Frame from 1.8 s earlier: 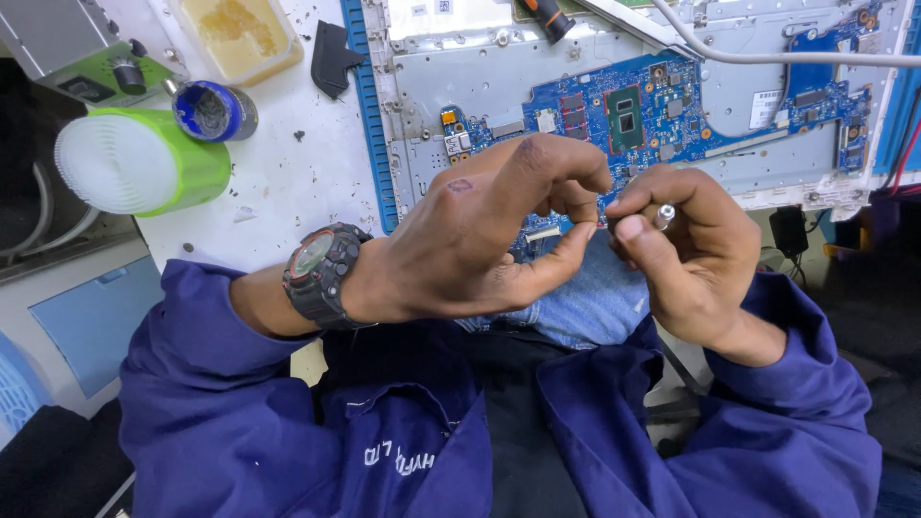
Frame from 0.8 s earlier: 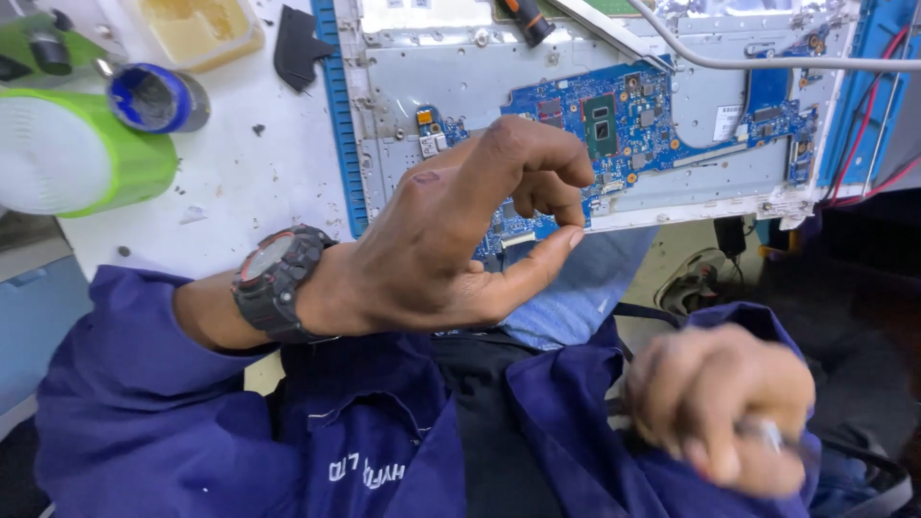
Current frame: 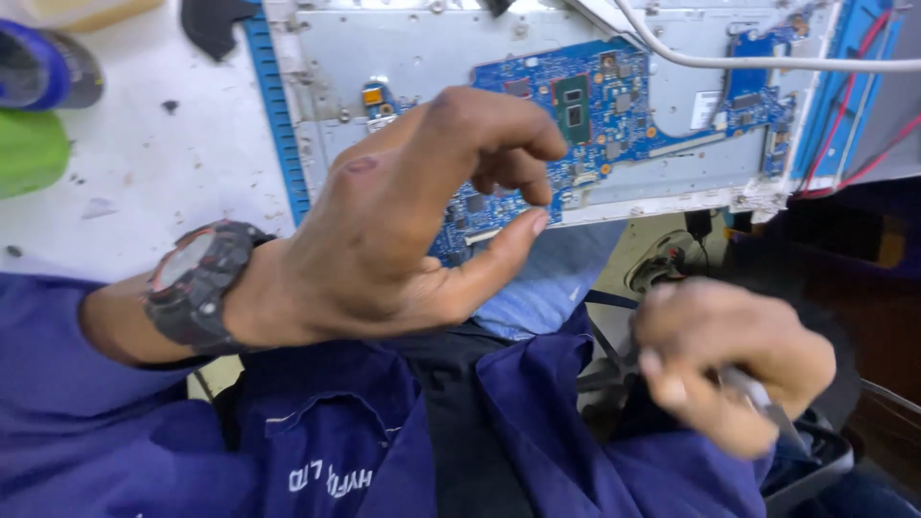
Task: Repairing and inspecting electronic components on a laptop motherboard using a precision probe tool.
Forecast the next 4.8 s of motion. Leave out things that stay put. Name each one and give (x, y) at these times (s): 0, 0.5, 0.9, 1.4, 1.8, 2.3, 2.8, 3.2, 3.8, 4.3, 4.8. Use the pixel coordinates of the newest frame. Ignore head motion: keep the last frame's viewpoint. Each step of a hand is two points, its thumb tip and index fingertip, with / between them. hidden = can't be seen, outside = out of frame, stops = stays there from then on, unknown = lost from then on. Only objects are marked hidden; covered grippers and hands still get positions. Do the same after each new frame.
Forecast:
silver precision knife: (751, 394) (618, 187) (588, 179) (583, 195) (575, 232) (603, 224) (623, 198) (620, 190) (616, 198) (608, 205) (602, 209)
left hand: (542, 212)/(549, 150) (518, 257)/(554, 67) (520, 232)/(562, 62) (516, 225)/(564, 63) (516, 223)/(568, 69) (518, 220)/(569, 67) (528, 229)/(571, 61) (527, 235)/(561, 68) (527, 234)/(544, 83) (523, 233)/(540, 86) (530, 244)/(539, 81)
right hand: (655, 377)/(665, 371) (601, 175)/(586, 150) (623, 179)/(586, 163) (619, 204)/(564, 166) (562, 209)/(557, 178) (598, 214)/(564, 175) (624, 182)/(576, 173) (605, 168)/(566, 174) (607, 179)/(567, 173) (615, 191)/(558, 179) (617, 206)/(559, 177)

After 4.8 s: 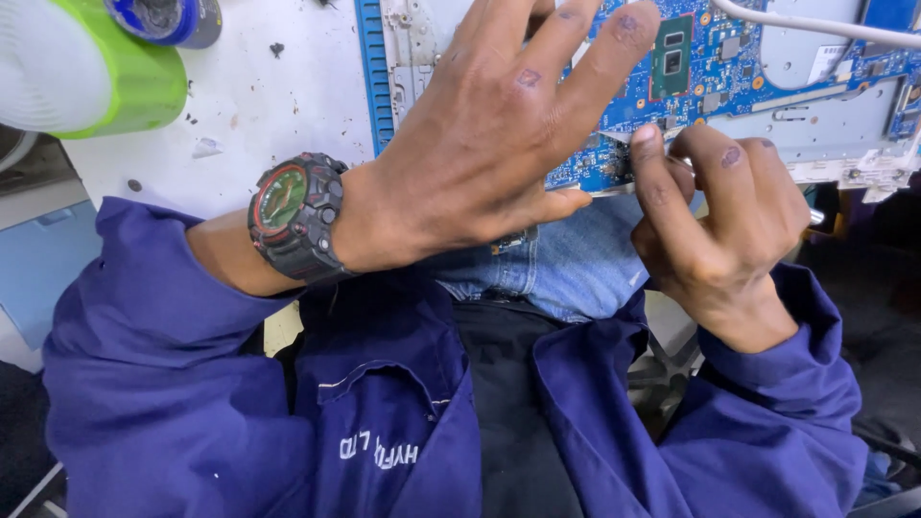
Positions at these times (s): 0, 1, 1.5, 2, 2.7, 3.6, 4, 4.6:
silver precision knife: (685, 164) (711, 151) (740, 164) (734, 139) (718, 135) (704, 140) (712, 140) (711, 137)
left hand: (598, 207)/(631, 17) (582, 204)/(630, 14) (583, 208)/(627, 20) (586, 200)/(627, 18) (583, 212)/(632, 27) (584, 206)/(639, 30) (594, 215)/(627, 24) (585, 208)/(627, 43)
right hand: (703, 161)/(639, 130) (726, 144)/(666, 113) (729, 159)/(685, 121) (732, 152)/(681, 99) (750, 131)/(675, 97) (721, 141)/(674, 108) (722, 132)/(675, 105) (717, 126)/(670, 109)

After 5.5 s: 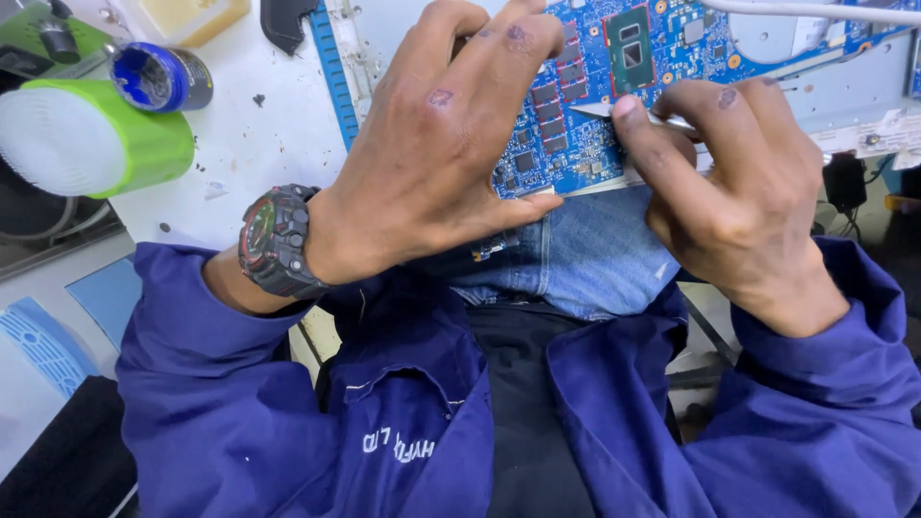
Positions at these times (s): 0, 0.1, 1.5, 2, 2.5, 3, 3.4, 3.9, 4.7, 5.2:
silver precision knife: (676, 127) (680, 118) (726, 123) (727, 128) (728, 134) (670, 215) (640, 215) (648, 245) outside (396, 332)
left hand: (562, 201)/(554, 44) (565, 199)/(557, 41) (593, 108)/(617, 107) (562, 87)/(587, 112) (599, 142)/(616, 142) (599, 177)/(598, 174) (589, 187)/(594, 180) (313, 233)/(315, 238) (277, 232)/(284, 224) (269, 218)/(274, 215)
right hand: (685, 119)/(622, 100) (686, 125)/(628, 92) (735, 110)/(682, 82) (737, 115)/(684, 79) (730, 120)/(692, 86) (647, 219)/(643, 185) (615, 230)/(618, 192) (618, 245)/(613, 205) outside (362, 345)/(361, 309)

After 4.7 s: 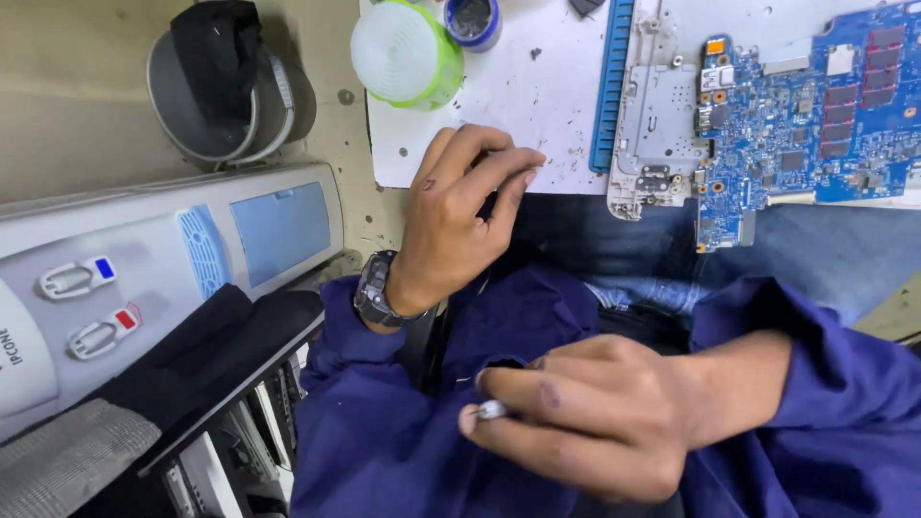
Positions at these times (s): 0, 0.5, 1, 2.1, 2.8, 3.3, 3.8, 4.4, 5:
silver precision knife: (492, 410) (593, 285) (572, 265) (588, 261) (572, 248) (572, 254) (571, 255) (582, 262) (581, 256)
left hand: (522, 163)/(537, 156) (518, 149)/(529, 147) (522, 149)/(530, 147) (518, 149)/(542, 145) (519, 144)/(527, 135) (535, 132)/(523, 136) stops
right hand: (544, 446)/(474, 416) (556, 288)/(557, 257) (548, 242)/(543, 221) (568, 234)/(564, 215) (558, 219)/(545, 205) (554, 217)/(546, 205) (556, 214)/(545, 209) (561, 226)/(556, 211) (562, 223)/(553, 208)

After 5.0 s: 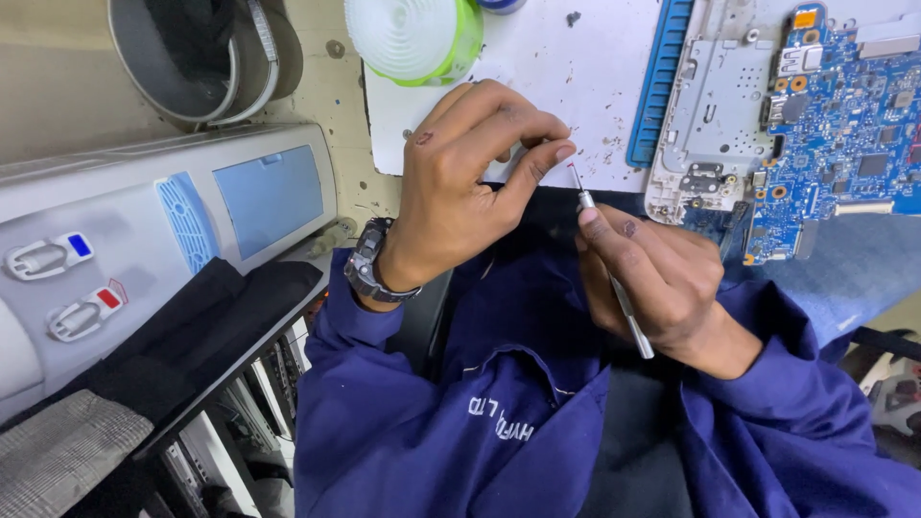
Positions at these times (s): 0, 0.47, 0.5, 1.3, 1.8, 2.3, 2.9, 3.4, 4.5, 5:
left hand: (570, 133)/(558, 139) (568, 136)/(560, 141) (568, 137)/(561, 141) (571, 136)/(560, 138) (574, 141)/(564, 143) (567, 138)/(560, 142) (568, 143)/(567, 138) (586, 199)/(572, 156) (574, 188)/(572, 174) (553, 188)/(572, 185)
right hand: (594, 235)/(585, 219) (590, 231)/(586, 216) (590, 230)/(586, 216) (589, 225)/(579, 216) (590, 224)/(583, 219) (590, 226)/(586, 228) (589, 227)/(591, 211) (592, 248)/(585, 229) (586, 246)/(585, 237) (590, 244)/(591, 235)

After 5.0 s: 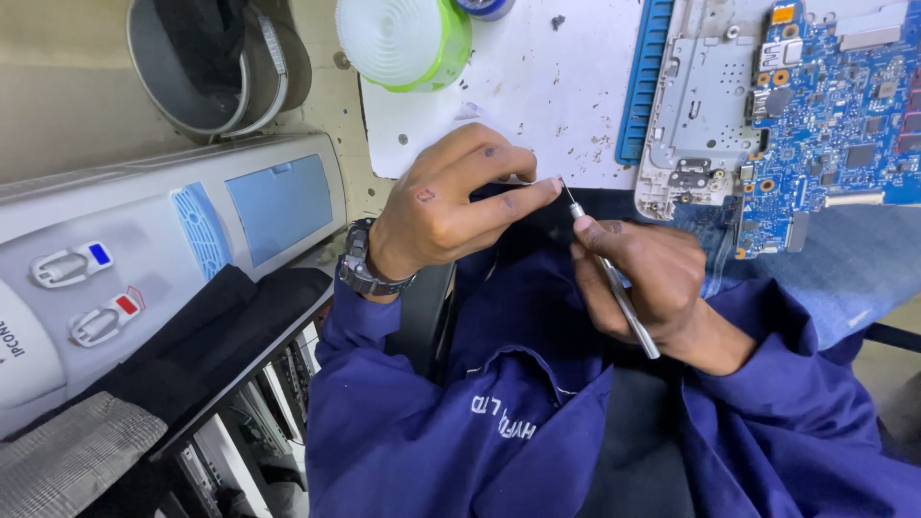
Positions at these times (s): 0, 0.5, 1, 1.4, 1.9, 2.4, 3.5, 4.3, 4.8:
silver precision knife: (610, 276) (617, 280) (605, 284) (611, 285) (628, 285) (622, 281) (620, 288) stops
left hand: (539, 184)/(557, 180) (538, 188)/(557, 183) (536, 179)/(557, 182) (537, 172)/(557, 182) (537, 169)/(554, 182) (538, 167)/(555, 181) (544, 171)/(560, 182) (544, 169)/(557, 178) (556, 172)/(563, 186)
right hand: (581, 239)/(582, 231) (588, 244)/(586, 230) (585, 236)/(580, 232) (586, 232)/(599, 260) (596, 251)/(602, 234) (590, 247)/(586, 235) (592, 242)/(587, 237) (587, 230)/(586, 239) (591, 253)/(571, 237)

